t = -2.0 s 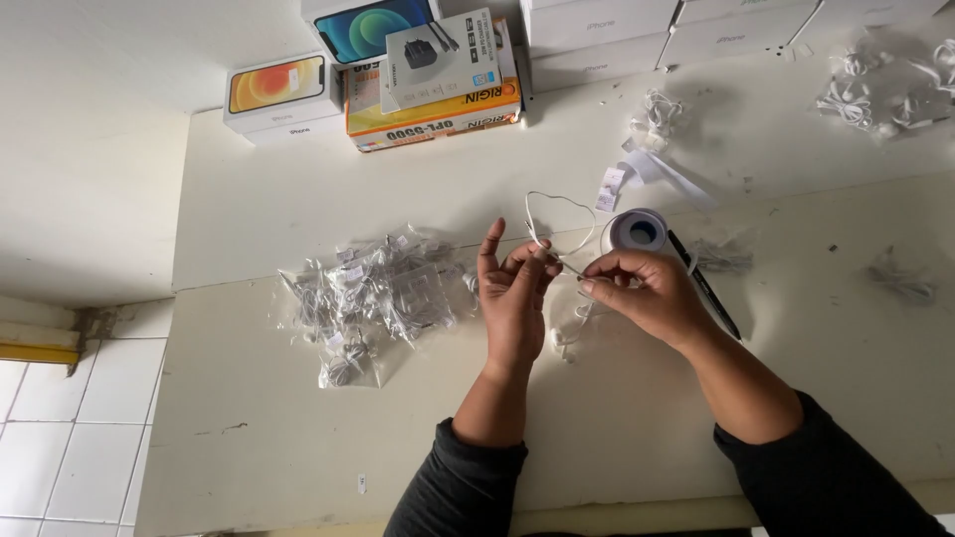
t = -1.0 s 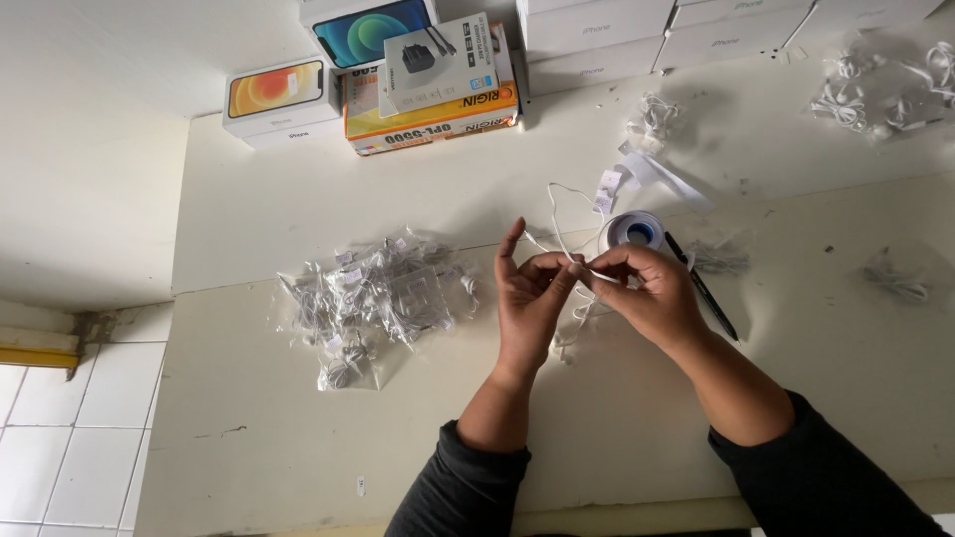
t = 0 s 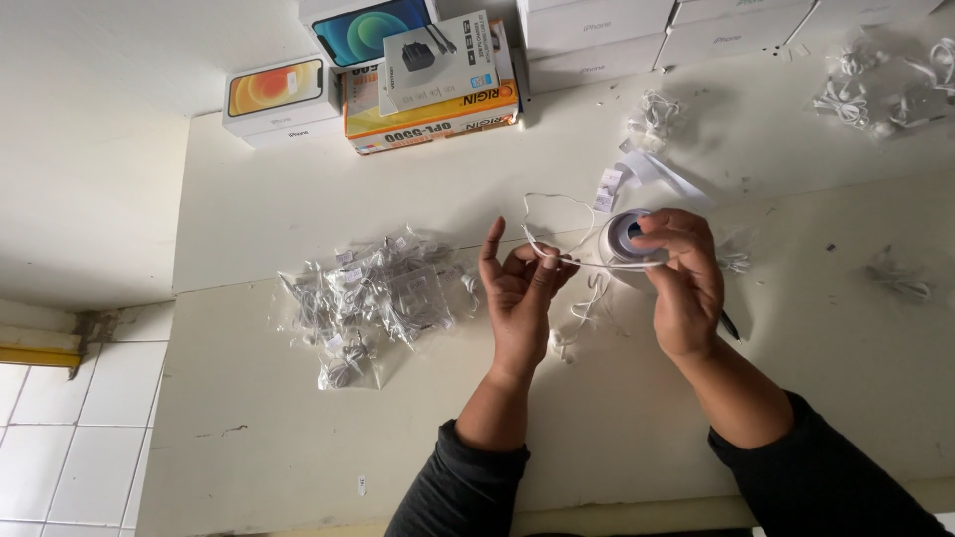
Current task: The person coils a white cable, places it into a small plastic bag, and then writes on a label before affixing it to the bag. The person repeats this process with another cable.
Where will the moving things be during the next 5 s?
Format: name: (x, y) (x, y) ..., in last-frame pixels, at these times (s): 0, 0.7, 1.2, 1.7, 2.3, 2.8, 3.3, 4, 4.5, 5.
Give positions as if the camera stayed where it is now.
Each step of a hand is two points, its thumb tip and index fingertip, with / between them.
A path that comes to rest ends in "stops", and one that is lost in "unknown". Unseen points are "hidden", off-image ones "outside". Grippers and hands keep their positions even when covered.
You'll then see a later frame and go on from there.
white earphone cable: (576, 264) (562, 265) (578, 261) (571, 267) (543, 267) (546, 268) (546, 265) (558, 259) (556, 254) (549, 256)
left hand: (549, 260)/(497, 222) (533, 256)/(483, 226) (592, 276)/(521, 229) (554, 260)/(498, 227) (518, 251)/(480, 230) (516, 254)/(488, 234) (513, 251)/(502, 233) (573, 268)/(517, 224) (554, 261)/(507, 230) (548, 257)/(506, 226)
right hand: (647, 254)/(638, 244) (578, 279)/(581, 279) (585, 273)/(604, 278) (597, 276)/(608, 281) (585, 300)/(589, 297) (585, 304)/(591, 295) (591, 277)/(599, 280) (585, 285)/(596, 281) (575, 307)/(585, 300) (585, 284)/(591, 297)

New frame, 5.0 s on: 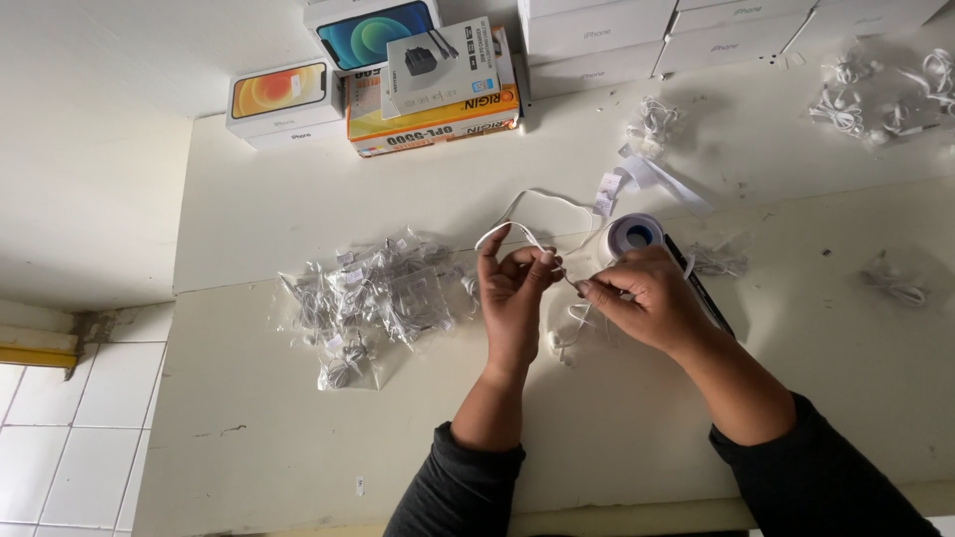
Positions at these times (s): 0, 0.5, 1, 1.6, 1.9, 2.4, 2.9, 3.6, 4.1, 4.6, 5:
left hand: (547, 257)/(505, 227) (537, 254)/(499, 231) (588, 278)/(522, 226) (552, 260)/(499, 221) (547, 259)/(495, 225) (574, 266)/(518, 223) (546, 256)/(494, 226) (560, 262)/(504, 224) (515, 250)/(476, 231) (519, 252)/(485, 236) (578, 269)/(532, 234)
right hand: (584, 284)/(590, 297) (579, 298)/(586, 289) (587, 280)/(602, 280) (573, 307)/(582, 301) (571, 303)/(587, 297) (570, 294)/(581, 287) (576, 288)/(580, 282) (576, 280)/(577, 275) (585, 276)/(592, 278) (580, 288)/(592, 281) (596, 271)/(607, 276)

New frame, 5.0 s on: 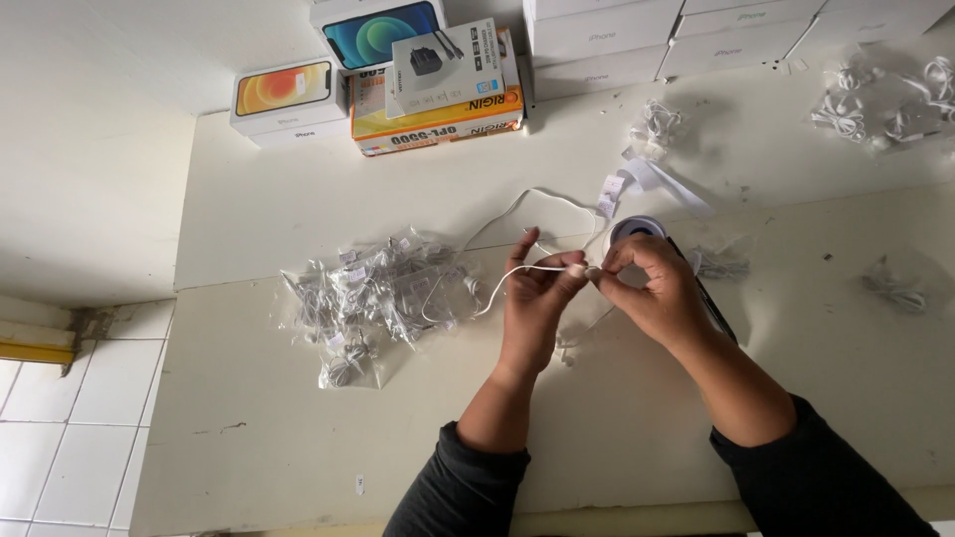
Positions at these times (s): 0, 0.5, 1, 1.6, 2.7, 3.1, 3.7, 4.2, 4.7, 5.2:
white earphone cable: (546, 268) (540, 259) (535, 257) (538, 258) (530, 255) (531, 255) (541, 248) (531, 247) stops
left hand: (581, 269)/(534, 234) (552, 257)/(509, 227) (533, 252)/(491, 227) (537, 255)/(493, 229) (534, 251)/(480, 223) (537, 252)/(487, 224) (581, 269)/(528, 229) (546, 256)/(496, 225) stops
right hand: (599, 271)/(610, 277) (583, 283)/(583, 278) (576, 288)/(575, 285) (577, 289)/(595, 283) (584, 291)/(584, 291) (579, 293)/(583, 285) (588, 279)/(593, 274) (579, 300)/(580, 299) (586, 299)/(596, 291) (585, 286)/(602, 282)

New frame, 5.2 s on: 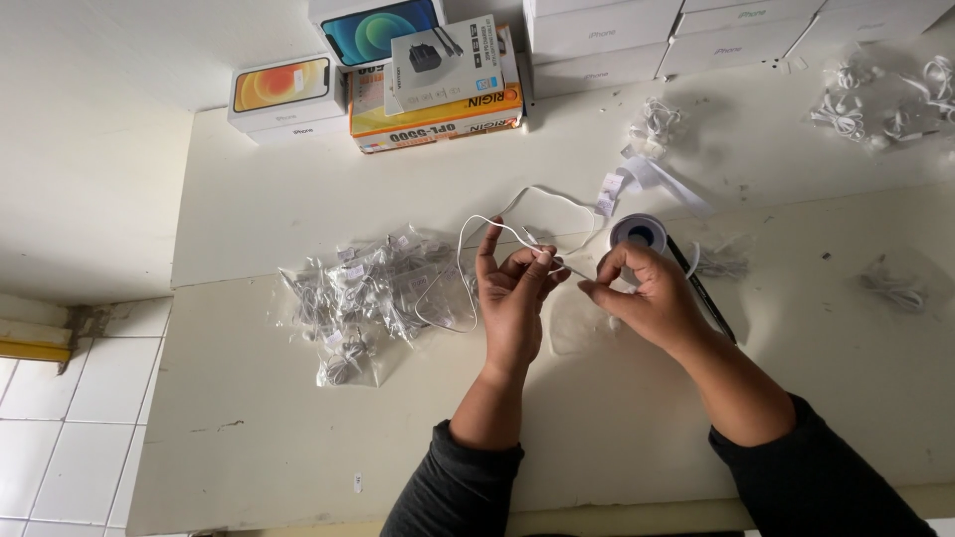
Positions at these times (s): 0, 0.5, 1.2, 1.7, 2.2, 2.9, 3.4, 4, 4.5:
white earphone cable: (531, 246) (532, 245) (527, 247) (522, 247) (545, 234) (565, 240) (533, 251) (529, 244) (538, 244)
left hand: (543, 257)/(497, 224) (539, 257)/(496, 227) (528, 252)/(487, 226) (520, 251)/(488, 225) (620, 301)/(582, 239) (595, 311)/(562, 258) (555, 272)/(526, 223) (539, 261)/(522, 226) (560, 269)/(555, 247)
right hand: (587, 286)/(604, 282) (572, 304)/(589, 297) (571, 318)/(592, 312) (569, 317)/(594, 311) (600, 270)/(626, 272) (573, 282)/(603, 279) (573, 275)/(565, 262) (581, 299)/(581, 287) (577, 302)/(581, 286)

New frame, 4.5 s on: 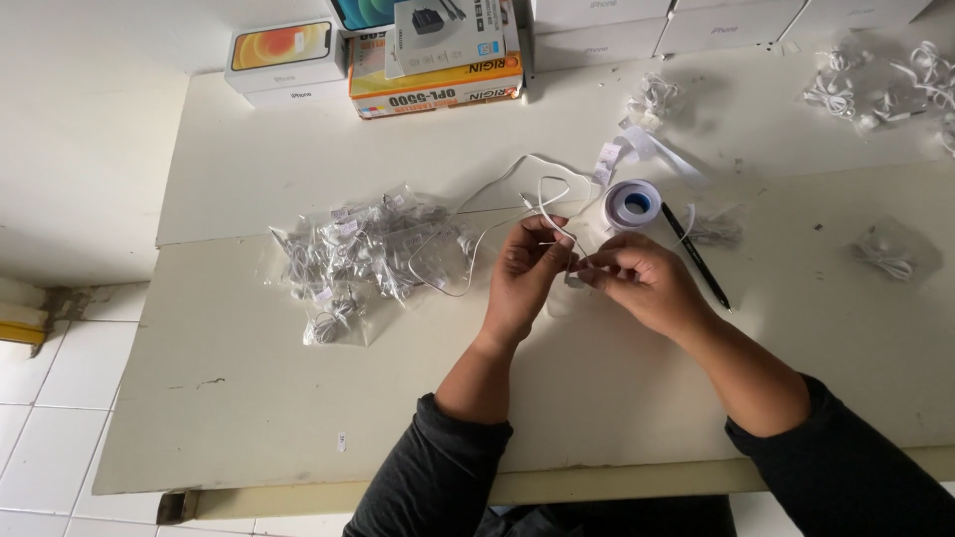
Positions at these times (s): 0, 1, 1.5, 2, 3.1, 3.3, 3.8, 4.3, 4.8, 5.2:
white earphone cable: (546, 219) (550, 212) (550, 211) (547, 215) (552, 220) (553, 217) (548, 219) (546, 214) (541, 207) (559, 241)
left hand: (568, 242)/(562, 222) (594, 258)/(573, 217) (583, 259)/(553, 220) (588, 260)/(564, 220) (597, 279)/(583, 239) (582, 266)/(566, 228) (590, 268)/(574, 236) (543, 242)/(555, 220) (550, 244)/(551, 213) (568, 251)/(553, 219)
right hand: (582, 276)/(585, 262) (620, 251)/(618, 239) (603, 267)/(607, 258) (608, 260)/(615, 259) (605, 284)/(617, 277) (601, 277)/(607, 268) (610, 279)/(612, 263) (617, 267)/(613, 257) (604, 281)/(600, 272) (596, 267)/(605, 224)

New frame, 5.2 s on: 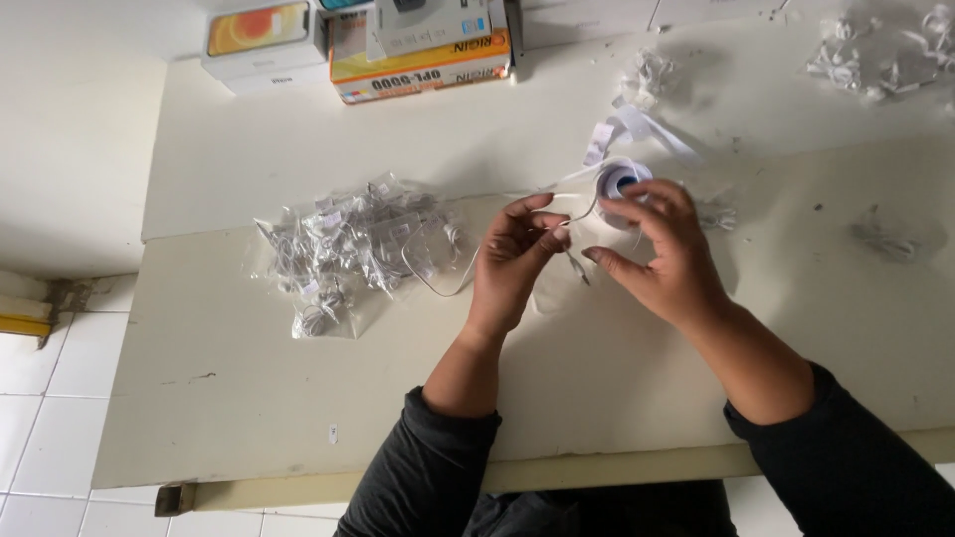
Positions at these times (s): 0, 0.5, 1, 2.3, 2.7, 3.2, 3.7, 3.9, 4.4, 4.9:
white earphone cable: (555, 221) (526, 204) (525, 216) (527, 227) stops
left hand: (565, 230)/(549, 197) (591, 256)/(577, 221) (585, 270)/(588, 246) (608, 294)/(610, 277) (611, 294)/(610, 282) (615, 281)/(617, 275) (608, 289)/(609, 279) (600, 287)/(602, 272) (601, 283)/(601, 256) (608, 288)/(604, 260)
right hand: (594, 246)/(603, 201) (622, 226)/(623, 227) (635, 242)/(618, 206) (622, 261)/(623, 234) (621, 256)/(612, 240) (623, 247)/(590, 253) (627, 247)/(615, 239) (631, 257)/(629, 242) (635, 232)/(638, 221) (627, 229)/(635, 224)

